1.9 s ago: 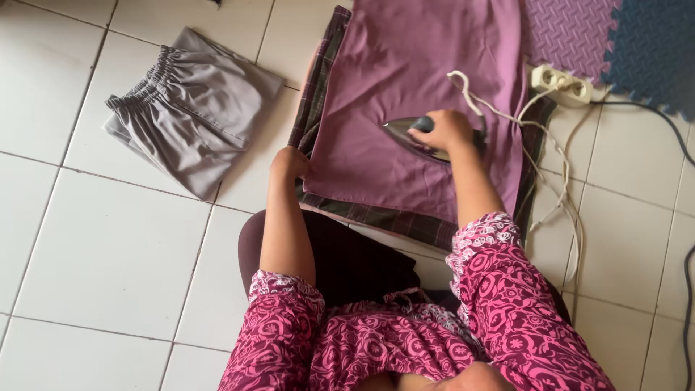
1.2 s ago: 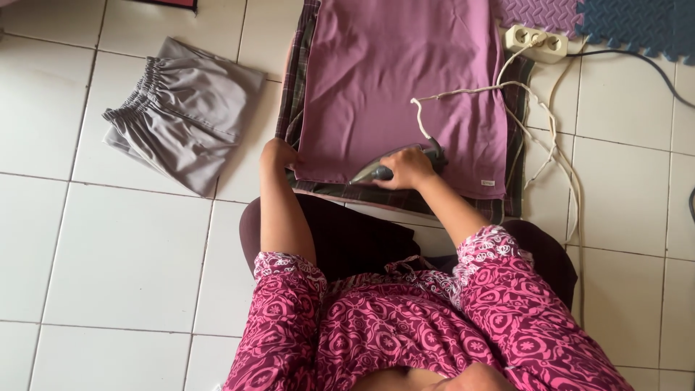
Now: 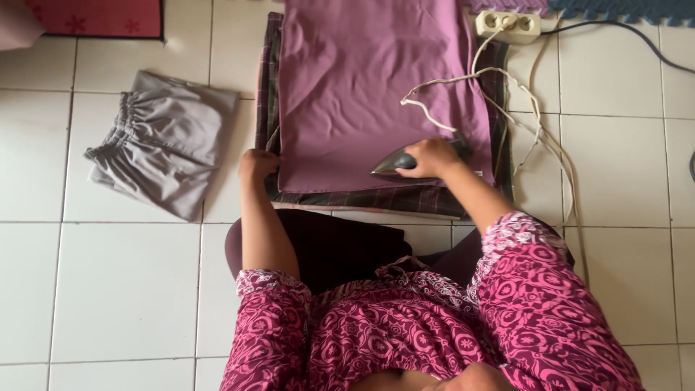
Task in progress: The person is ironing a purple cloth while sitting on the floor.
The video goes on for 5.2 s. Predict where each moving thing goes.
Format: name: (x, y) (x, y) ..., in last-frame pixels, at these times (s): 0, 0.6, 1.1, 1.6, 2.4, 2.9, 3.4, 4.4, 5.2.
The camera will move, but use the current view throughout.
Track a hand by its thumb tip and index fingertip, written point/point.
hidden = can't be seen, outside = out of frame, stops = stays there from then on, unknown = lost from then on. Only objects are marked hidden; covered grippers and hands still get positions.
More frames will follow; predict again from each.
grey electric iron: (421, 160) (489, 158) (420, 102) (496, 91) (413, 86) (473, 77) (477, 112) (543, 153) (470, 140)
purple cloth: (380, 89) (372, 86) (369, 69) (368, 74) (369, 67) (362, 72) (376, 82) (378, 75) (375, 62)
left hand: (282, 161)/(275, 161) (279, 170)/(280, 161) (276, 166)/(282, 149) (275, 161)/(280, 145) (275, 152)/(283, 137) (270, 149)/(276, 131) (284, 176)/(280, 168) (283, 171)/(283, 162) (341, 162)/(332, 161)
right hand: (397, 172)/(409, 160) (430, 162)/(442, 154) (366, 107)/(380, 101) (461, 93)/(476, 99) (382, 92)/(396, 84) (457, 71)/(469, 75) (425, 131)/(436, 127) (463, 177)/(476, 168) (395, 116)/(409, 123)

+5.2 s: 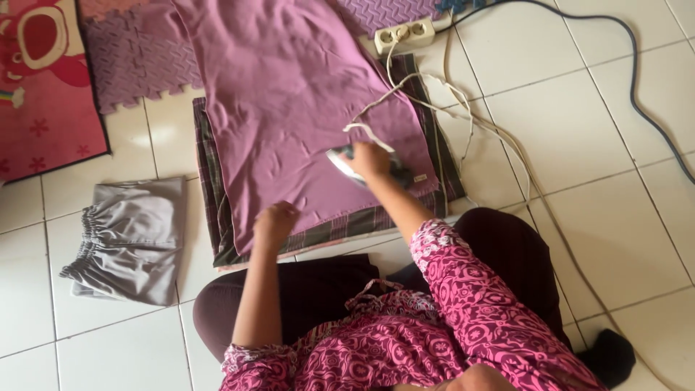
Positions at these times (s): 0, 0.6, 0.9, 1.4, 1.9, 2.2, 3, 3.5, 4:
grey electric iron: (366, 167) (400, 141) (532, 33) (541, 92) (538, 103) (518, 139) stops
purple cloth: (304, 114) (294, 112) (294, 114) (287, 126) (284, 127) (289, 132) (222, 61) (216, 128) (235, 133)
left hand: (302, 210)/(296, 211) (313, 222)/(308, 219) (313, 224)/(308, 216) (325, 237)/(319, 215) (323, 238)/(322, 219) (292, 225)/(293, 213) (35, 104)/(47, 95) (163, 246)/(171, 244) (187, 248)/(188, 248)
right hand: (340, 154)/(356, 155) (394, 101)/(413, 118) (588, 9)/(557, 39) (564, 88)/(543, 97) (517, 99)/(509, 100) (453, 149)/(469, 145) outside (367, 183)/(353, 178) (369, 201)/(362, 199)

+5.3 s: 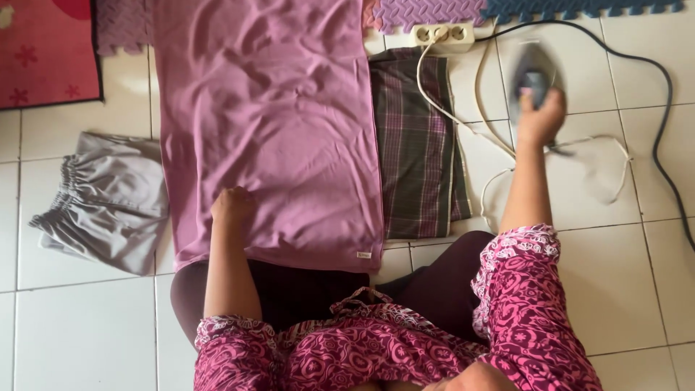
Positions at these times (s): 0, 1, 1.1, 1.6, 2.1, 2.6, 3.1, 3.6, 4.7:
grey electric iron: (535, 92) (362, 222) (371, 219) (291, 243) (347, 189) (348, 201) (328, 144) (351, 171) (278, 270)
purple cloth: (271, 130) (286, 140) (282, 141) (280, 142) (284, 144) (281, 151) stops
left hand: (255, 196)/(250, 195) (259, 200)/(256, 194) (260, 201)/(259, 194) (269, 201)/(258, 193) (265, 207)/(258, 192) (277, 205)/(266, 193) (267, 214)/(266, 193) (270, 207)/(266, 190) (266, 206)/(253, 188)
right hand: (524, 88)/(544, 90) (372, 188)/(388, 193) (381, 180)/(400, 181) (321, 204)/(336, 195) (360, 157)/(377, 154) (363, 170)/(379, 165) (341, 120)/(358, 113) (363, 144)/(383, 140) (316, 222)/(332, 213)

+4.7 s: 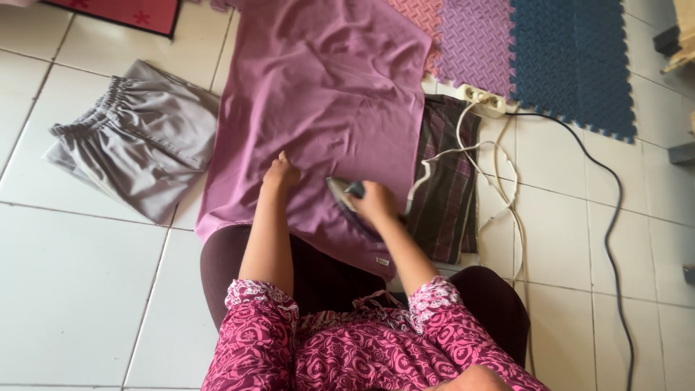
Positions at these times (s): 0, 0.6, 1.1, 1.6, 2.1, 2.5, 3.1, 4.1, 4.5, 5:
grey electric iron: (358, 206) (385, 150) (397, 171) (371, 100) (422, 129) (399, 178) (504, 163) (583, 176) (555, 166) (580, 200)
purple cloth: (320, 125) (321, 124) (316, 127) (311, 117) (320, 118) (322, 115) (299, 107) (321, 109) (312, 93) (322, 79)
left hand: (291, 170)/(279, 150) (290, 170)/(273, 149) (299, 169)/(276, 151) (292, 170)/(273, 149) (300, 164)/(298, 144) (301, 162)/(303, 144) (331, 217)/(331, 217) (355, 273)/(350, 232) (347, 228)/(343, 219) (369, 178)/(370, 160)
right hand: (347, 193)/(361, 189) (381, 137)/(391, 141) (391, 158)/(406, 160) (361, 94)/(379, 92) (416, 116)/(428, 122) (389, 166)/(405, 169) (531, 139)/(518, 148) (544, 168)/(535, 165) (515, 163)/(509, 171) (394, 167)/(362, 192)

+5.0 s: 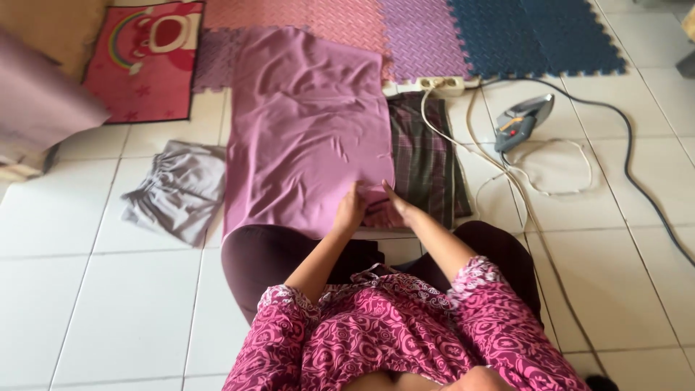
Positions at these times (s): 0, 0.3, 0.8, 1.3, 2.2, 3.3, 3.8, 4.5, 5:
purple cloth: (309, 136) (309, 138) (316, 94) (339, 167) (361, 61) (355, 138) (341, 88) (360, 144) (358, 156)
left hand: (363, 195)/(359, 180) (354, 206)/(346, 205) (333, 55)/(350, 47) (219, 202)/(224, 199) (270, 80)/(273, 63) (299, 147)/(308, 153) (237, 104)/(243, 93) (298, 205)/(295, 208) (286, 229)/(280, 231)
right hand: (384, 182)/(365, 212) (344, 176)/(344, 169) (326, 159)/(346, 145) (543, 151)/(521, 167) (515, 3)/outside (420, 144)/(422, 147) (465, 66)/(470, 67) (425, 206)/(430, 207) (442, 232)/(449, 231)

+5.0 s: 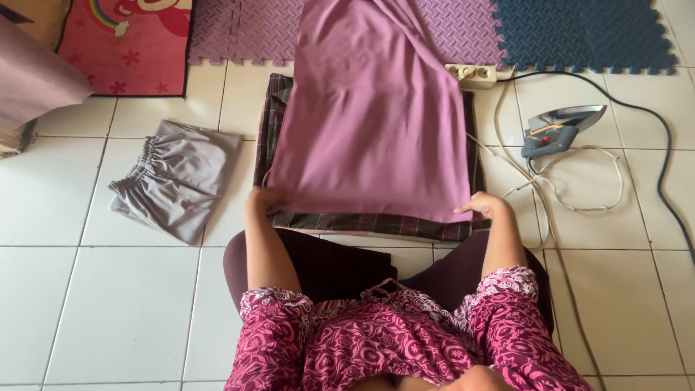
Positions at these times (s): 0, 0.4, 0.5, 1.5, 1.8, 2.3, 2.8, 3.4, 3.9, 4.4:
grey electric iron: (559, 130) (559, 130) (559, 130) (352, 178) (337, 203) (286, 219) (266, 220) (279, 210) (281, 192) (280, 160)
purple cloth: (372, 119) (369, 130) (369, 133) (375, 132) (365, 134) (352, 144) (352, 144) (352, 144) (350, 137) (364, 130)
left hand: (287, 195)/(280, 196) (283, 213)/(271, 219) (284, 215)/(270, 219) (283, 220)/(281, 220) (279, 214)/(272, 207) (250, 175)/(244, 172) (236, 170)/(233, 167) (239, 173)/(240, 174) (266, 188)/(268, 198) (290, 206)/(279, 203)
right hand: (453, 210)/(461, 209) (521, 166)/(553, 171) (531, 165)/(559, 171) (351, 176)/(365, 165) (342, 216)/(358, 201) (298, 230)/(310, 216) (283, 228)/(298, 214) (294, 216)/(307, 201) (296, 195)/(313, 183) (297, 167)/(311, 155)

